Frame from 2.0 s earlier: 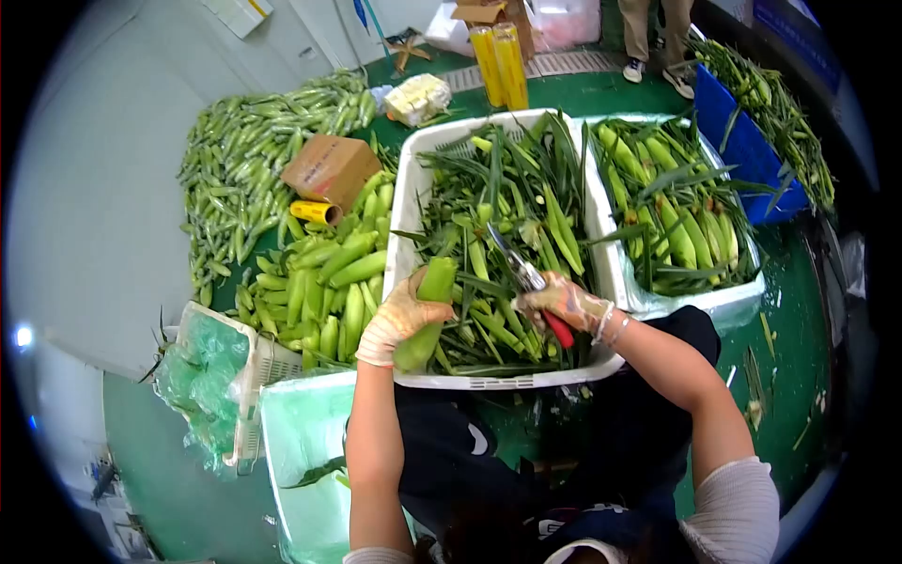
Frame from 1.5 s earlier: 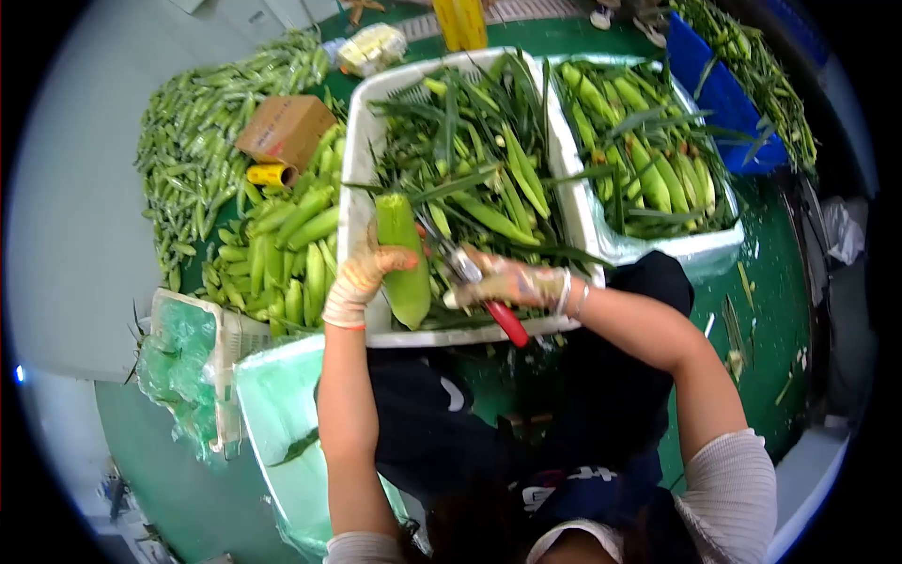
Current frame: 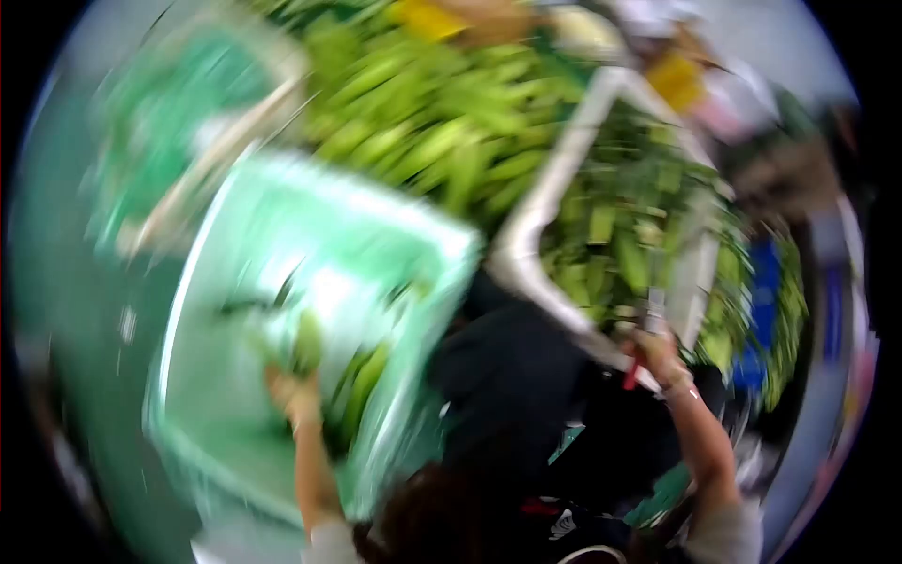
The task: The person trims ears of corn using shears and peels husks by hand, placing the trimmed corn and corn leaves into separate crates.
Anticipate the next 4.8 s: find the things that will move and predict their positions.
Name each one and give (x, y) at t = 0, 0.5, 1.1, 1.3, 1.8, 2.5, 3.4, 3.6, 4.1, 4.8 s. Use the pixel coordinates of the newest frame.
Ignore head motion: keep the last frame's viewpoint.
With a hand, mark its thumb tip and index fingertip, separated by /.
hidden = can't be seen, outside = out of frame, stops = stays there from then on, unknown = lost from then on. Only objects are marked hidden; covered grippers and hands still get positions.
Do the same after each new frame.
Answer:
red-handled pruning shears: (648, 336) (657, 364) (672, 393) (660, 387) (670, 401) (703, 301) (736, 294) (710, 292) (680, 291) (706, 297)
small pale ear of corn: (304, 345) (449, 305) (661, 231) (641, 250) stops
large green ear of corn: (364, 388) hidden hidden hidden hidden (725, 210) (721, 252) (701, 238) (659, 213) (687, 252)
left hand: (315, 373)/(276, 368) (314, 327)/(284, 294) (521, 269)/(456, 131) (333, 300)/(323, 289) (345, 314)/(325, 292) (700, 222)/(717, 187) (705, 227)/(738, 209) (698, 210)/(687, 192) (670, 175)/(650, 171) (681, 271)/(678, 233)
right hand: (629, 335)/(629, 323) (644, 368)/(653, 348) (652, 406)/(669, 387) (642, 395)/(655, 382) (654, 412)/(668, 395) (701, 314)/(703, 280) (731, 302)/(723, 280) (697, 308)/(705, 274) (677, 301)/(684, 294) (703, 301)/(691, 299)

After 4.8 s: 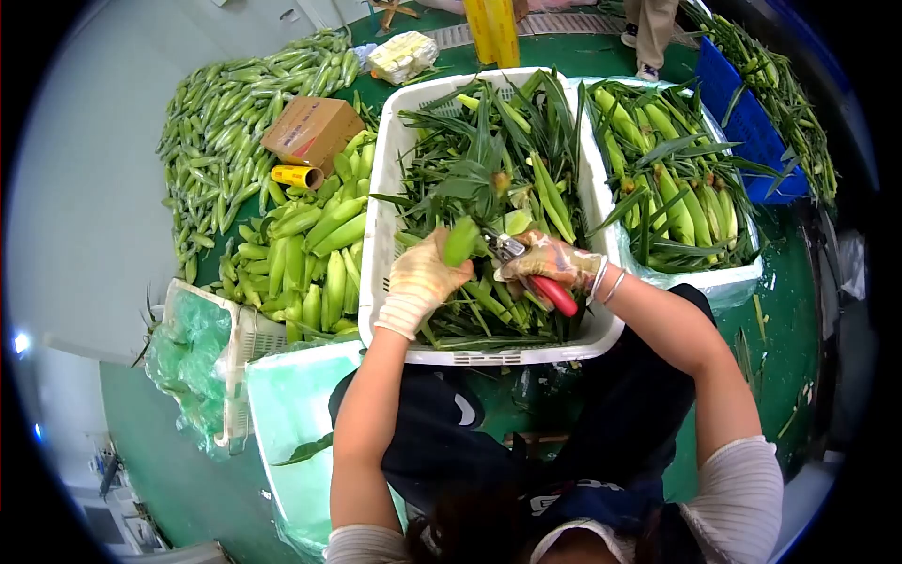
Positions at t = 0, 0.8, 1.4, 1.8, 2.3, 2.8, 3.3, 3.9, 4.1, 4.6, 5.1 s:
red-handled pruning shears: (519, 258) (552, 284) (581, 303) (563, 333) (315, 495) (324, 481) (312, 411) (386, 458) (466, 422) (404, 524) hidden
large green ear of corn: (457, 245) (303, 205) hidden hidden hidden hidden hidden hidden hidden hidden hidden
green plastic liner bag: (299, 440) (299, 440) (299, 440) (303, 449) outside outside (312, 558) (337, 546) (382, 484) outside (471, 488)
white foam box: (310, 446) (310, 446) (310, 446) (330, 439) (277, 505) (342, 496) (344, 480) stops
left hand: (469, 264)/(446, 232) (267, 226)/(276, 216) (343, 454)/(317, 455) (402, 483)/(387, 480) (298, 496)/(303, 500) outside (331, 549)/(319, 543) (289, 514)/(282, 500) (350, 442)/(346, 440) outside (417, 526)/(381, 475)
right hand: (503, 274)/(506, 274) (531, 299)/(539, 281) (565, 300)/(568, 287) (539, 356)/(548, 320) (321, 520)/(293, 479) (326, 497)/(328, 493) (274, 399)/(286, 394) (411, 507)/(403, 452) (440, 420)/(442, 395) (441, 534)/(414, 518) (527, 440)/(523, 398)

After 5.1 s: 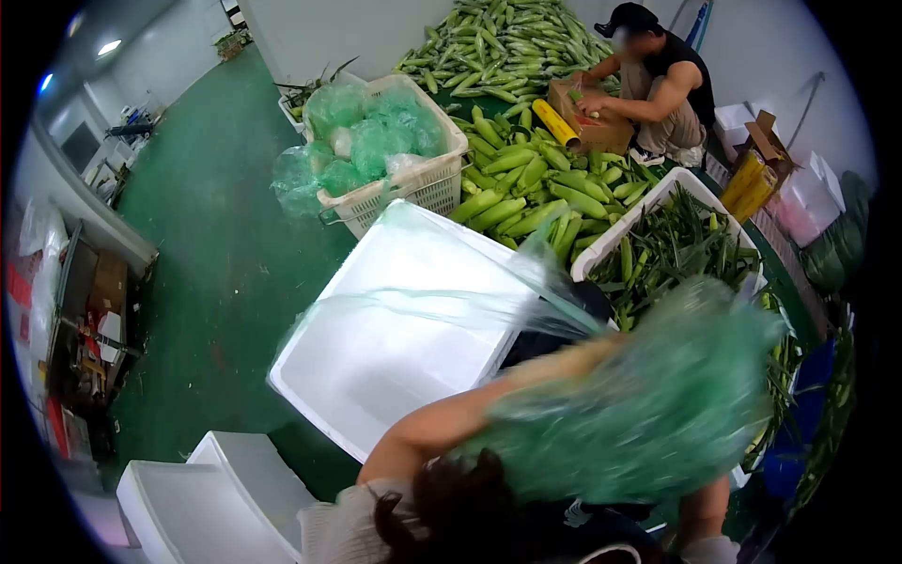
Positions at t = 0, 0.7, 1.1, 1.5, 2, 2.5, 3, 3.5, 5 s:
red-handled pruning shears: hidden hidden (577, 266) (433, 269) (582, 308) (711, 314) (697, 341) (701, 320) hidden
green plastic liner bag: (634, 402) (723, 310) (636, 132) (563, 119) (540, 260) outside (387, 112) (447, 124) (447, 124)
left hand: (607, 396)/(622, 340) (658, 181)/(661, 172) outside (706, 73)/(701, 65) (531, 315)/(534, 280) (342, 45)/(333, 43) (391, 155)/(388, 160) (465, 283)/(457, 284) (645, 345)/(644, 353)
right hand: (654, 408)/(642, 392) (801, 388)/(789, 374) (573, 244)/(554, 246) (494, 254)/(473, 251) (589, 278)/(577, 274) (724, 289)/(712, 292) (683, 335)/(689, 333) (689, 321)/(678, 328) (809, 363)/(810, 320)

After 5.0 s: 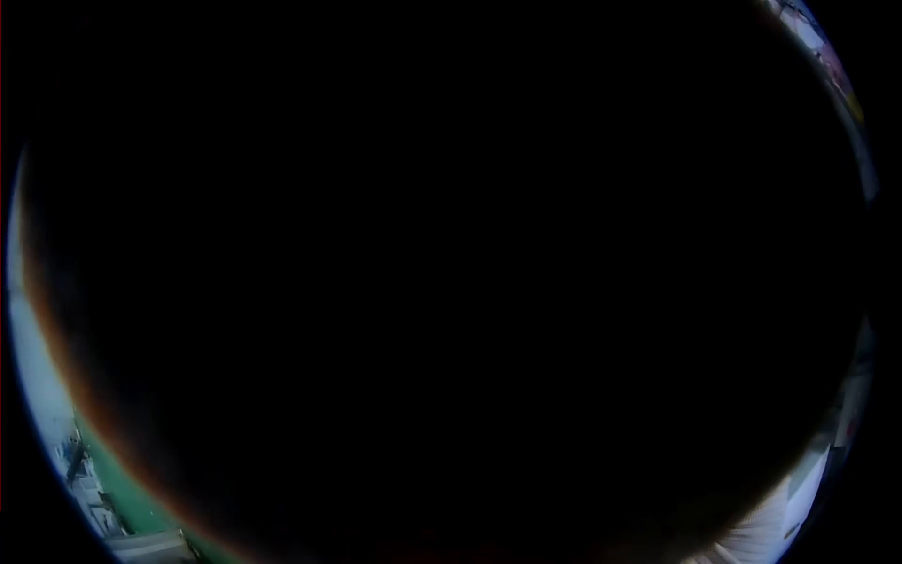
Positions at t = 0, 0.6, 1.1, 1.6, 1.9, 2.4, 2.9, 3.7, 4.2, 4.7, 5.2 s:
left hand: (451, 277)/(458, 283) (454, 292)/(460, 298) (449, 286)/(455, 294) (446, 279)/(453, 287) (448, 284)/(457, 293) (446, 286)/(454, 291) (448, 286)/(455, 291) (442, 287)/(450, 294) (443, 291)/(451, 292) (438, 293)/(445, 301) (444, 288)/(454, 289)
right hand: (522, 224)/(498, 134) (349, 198)/(347, 115) (310, 203)/(309, 120) (459, 193)/(441, 93) (537, 219)/(500, 81) (502, 253)/(480, 127) (514, 248)/(489, 120) (445, 257)/(430, 131) (521, 236)/(490, 99) (525, 256)/(492, 115) (626, 286)/(560, 145)

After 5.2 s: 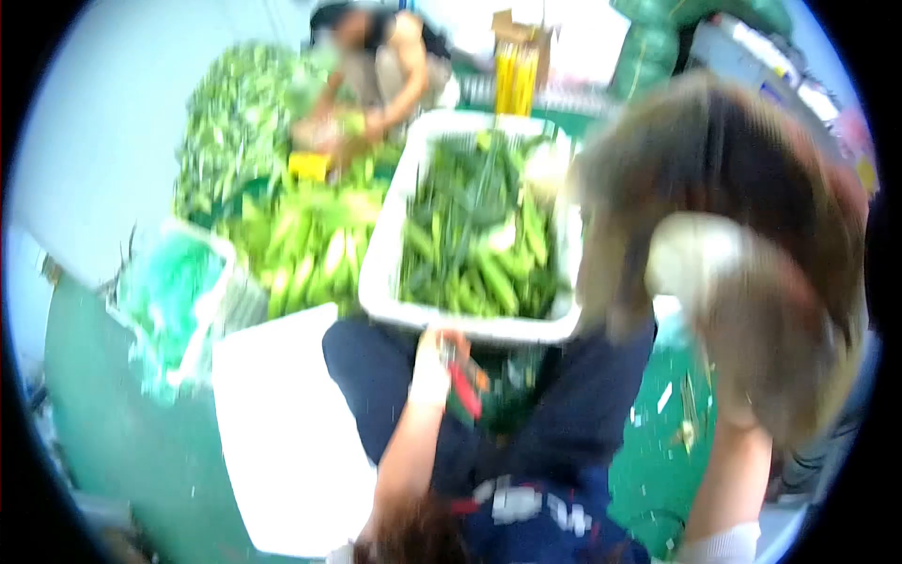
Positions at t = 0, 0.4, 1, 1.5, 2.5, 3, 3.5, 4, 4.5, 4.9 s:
red-handled pruning shears: (458, 369) (440, 375) hidden hidden hidden hidden hidden (445, 379) (296, 379) (264, 400)
left hand: (443, 327)/(453, 330) (428, 331)/(434, 337) (429, 333)/(436, 342) (426, 325)/(434, 331) (425, 334)/(434, 335) (433, 331)/(442, 337) (427, 333)/(436, 341) (423, 333)/(431, 341) (306, 389)/(287, 371) (320, 562)/outside
right hand: (662, 321)/(602, 187) (474, 459)/(472, 80) (544, 407)/(548, 98) (556, 365)/(562, 133) (472, 285)/(473, 115) (475, 247)/(466, 88) (418, 259)/(405, 110) (416, 351)/(379, 260) (333, 395)/(314, 361) (387, 322)/(381, 299)

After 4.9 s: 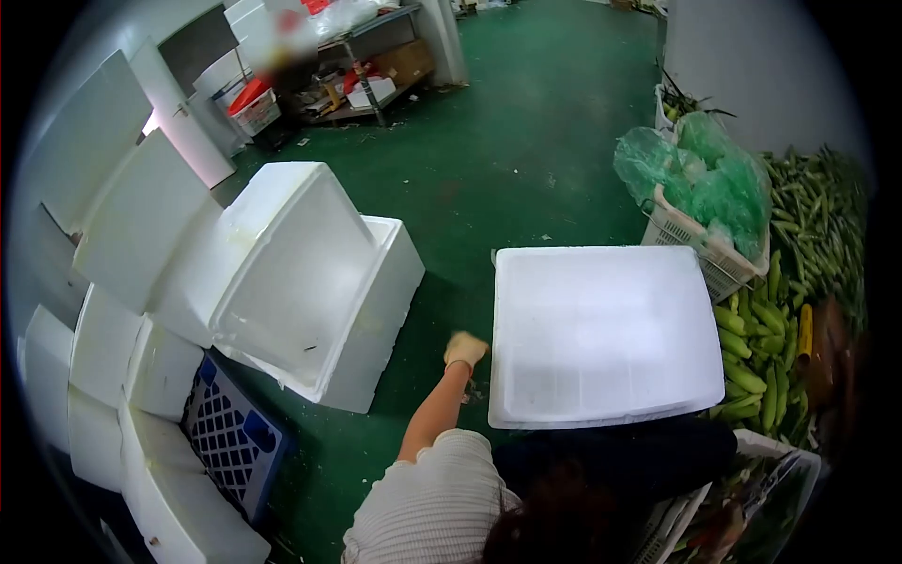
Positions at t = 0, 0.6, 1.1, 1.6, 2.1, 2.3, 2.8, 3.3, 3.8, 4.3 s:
red-handled pruning shears: (739, 420) (741, 377) (739, 332) (671, 314) (396, 310) (526, 363) (673, 425) hidden hidden hidden
white foam box: (606, 336) (611, 279) (479, 30) (548, 115) (154, 200) (172, 241) (268, 276) hidden hidden hidden
left hand: (488, 338)/(464, 334) (474, 255)/(457, 253) (372, 183)/(324, 138) (363, 229)/(331, 187) (131, 331)/(134, 302) (170, 362)/(170, 337) (265, 390)/(268, 377) (697, 382)/(703, 350) outside unknown
right hand: (732, 494)/(741, 483) (728, 485)/(733, 469) (775, 333)/(761, 290) (696, 306)/(688, 279) (386, 295)/(376, 297) (520, 348)/(510, 348) (687, 414)/(667, 405) unknown

